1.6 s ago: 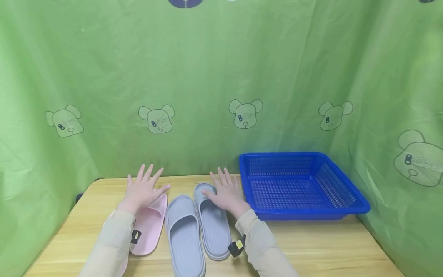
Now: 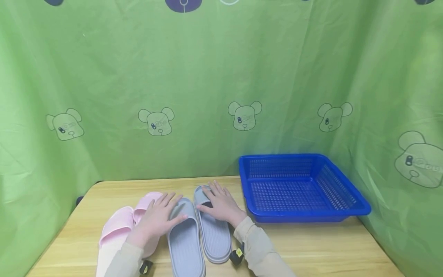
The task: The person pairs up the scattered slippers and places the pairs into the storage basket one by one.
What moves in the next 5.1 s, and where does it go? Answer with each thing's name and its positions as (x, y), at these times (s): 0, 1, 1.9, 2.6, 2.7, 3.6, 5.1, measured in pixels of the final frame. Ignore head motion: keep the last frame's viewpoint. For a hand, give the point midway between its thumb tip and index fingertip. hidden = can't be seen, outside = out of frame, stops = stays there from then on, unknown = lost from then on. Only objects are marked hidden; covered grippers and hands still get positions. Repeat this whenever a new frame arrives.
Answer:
gray slipper: (185, 239) (185, 239) (184, 239) (184, 239) (184, 239) (181, 236) (172, 225)
gray slipper: (214, 225) (213, 226) (213, 230) (215, 230) (215, 230) (214, 225) (214, 207)
left hand: (196, 203) (198, 212) stops

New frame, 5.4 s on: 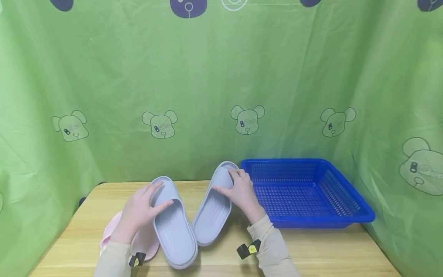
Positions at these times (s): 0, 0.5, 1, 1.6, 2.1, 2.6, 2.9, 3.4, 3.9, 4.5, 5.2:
gray slipper: (172, 223) (170, 215) (167, 210) (163, 207) (160, 202) (159, 198) (157, 195) (162, 193) (165, 191) stops
gray slipper: (216, 204) (217, 198) (219, 194) (219, 189) (219, 185) (220, 183) (219, 182) (217, 179) (216, 179) (214, 183) (209, 186)
left hand: (179, 190) (177, 183) (173, 180) (168, 179) (165, 178) (162, 177) (160, 177) (162, 177) (165, 177) stops
right hand: (232, 176) (235, 172) (239, 170) (242, 167) (242, 166) (244, 165) (244, 165) (244, 164) (242, 165) (239, 166) (235, 168)

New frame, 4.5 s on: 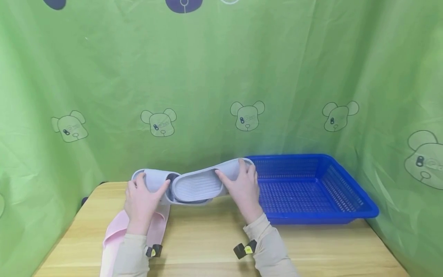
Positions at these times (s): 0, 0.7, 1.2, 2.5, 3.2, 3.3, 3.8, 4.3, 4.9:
gray slipper: (167, 189) (165, 189) (165, 191) (158, 191) (158, 191) (157, 191) (152, 191) stops
gray slipper: (214, 181) (210, 184) (208, 186) (201, 187) (197, 188) (196, 188) (191, 188) stops
right hand: (239, 163) (236, 166) (234, 167) (230, 170) (226, 172) (226, 172) (218, 176) (214, 183) (212, 184)

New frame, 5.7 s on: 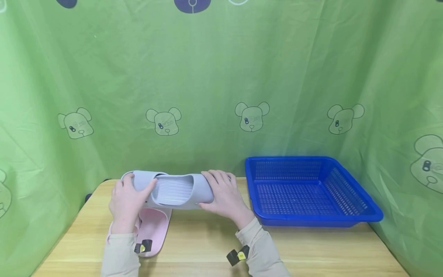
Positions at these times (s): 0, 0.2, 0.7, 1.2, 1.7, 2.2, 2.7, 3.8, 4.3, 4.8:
gray slipper: (153, 189) (153, 190) (154, 190) (154, 190) (154, 189) (155, 190) (158, 190) (161, 190) stops
left hand: (156, 175) (156, 175) (159, 176) (157, 176) (157, 176) (160, 175) (163, 175) (165, 177) stops

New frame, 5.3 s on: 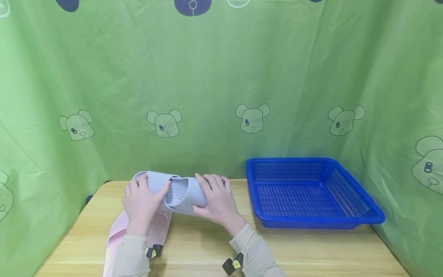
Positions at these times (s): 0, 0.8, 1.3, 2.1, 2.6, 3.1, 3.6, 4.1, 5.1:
gray slipper: (164, 191) (165, 190) (170, 188) (183, 182) (196, 179) (205, 179) (208, 179) (212, 178) (229, 176)
gray slipper: (189, 194) (191, 193) (195, 190) (211, 184) (225, 180) (233, 180) (238, 179) (242, 179) (259, 177)
left hand: (169, 179) (170, 179) (174, 177) (185, 178) (199, 182) (206, 186) (210, 187) (215, 188) (233, 198)
right hand: (206, 189) (207, 189) (211, 188) (227, 181) (240, 178) (247, 177) (252, 176) (256, 176) (274, 174)

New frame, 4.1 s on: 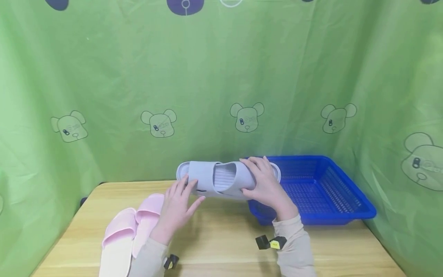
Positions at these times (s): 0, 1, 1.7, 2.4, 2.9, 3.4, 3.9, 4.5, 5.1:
gray slipper: (208, 178) (225, 175) (233, 173) (241, 171) (247, 170) (251, 170) (259, 169) (267, 167) (270, 166)
gray slipper: (237, 178) (254, 175) (264, 173) (272, 173) (279, 172) (282, 171) (291, 170) (299, 168) (302, 165)
left hand: (211, 187) (229, 197) (244, 208) (261, 220) (268, 224) (271, 224) unknown
right hand: (251, 174) (268, 172) (277, 170) (286, 169) (292, 168) (296, 167) (304, 167) (311, 164) (314, 162)

